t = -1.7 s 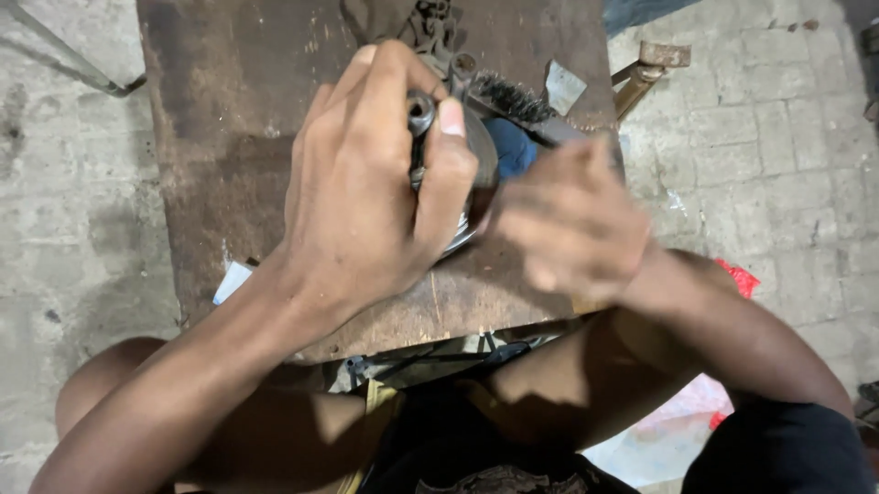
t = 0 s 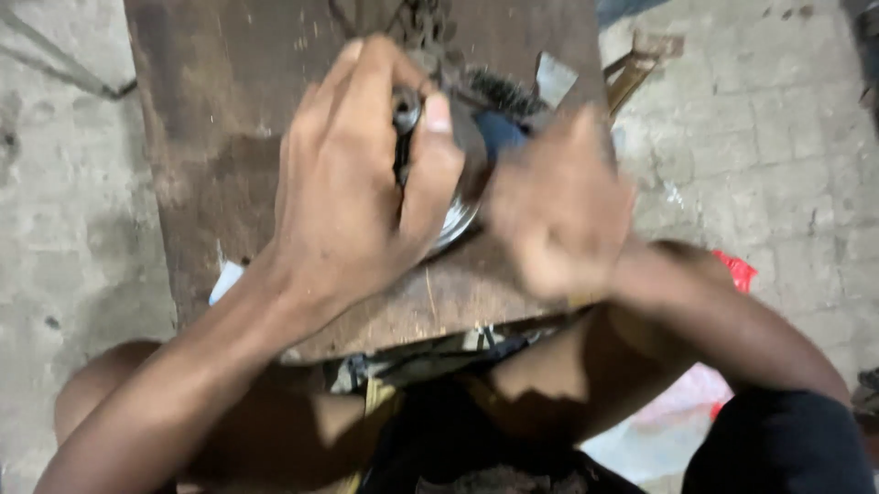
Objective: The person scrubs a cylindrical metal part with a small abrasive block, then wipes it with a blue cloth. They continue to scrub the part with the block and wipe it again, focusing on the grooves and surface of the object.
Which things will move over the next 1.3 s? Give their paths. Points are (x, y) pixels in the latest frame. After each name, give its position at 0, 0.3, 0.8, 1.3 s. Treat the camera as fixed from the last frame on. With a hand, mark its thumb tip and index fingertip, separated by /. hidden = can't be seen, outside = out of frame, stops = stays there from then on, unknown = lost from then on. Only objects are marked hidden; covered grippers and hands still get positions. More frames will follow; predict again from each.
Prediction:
right hand: (505, 198)/(481, 186) (502, 223)/(481, 221) (487, 246)/(467, 222) (483, 258)/(469, 226)

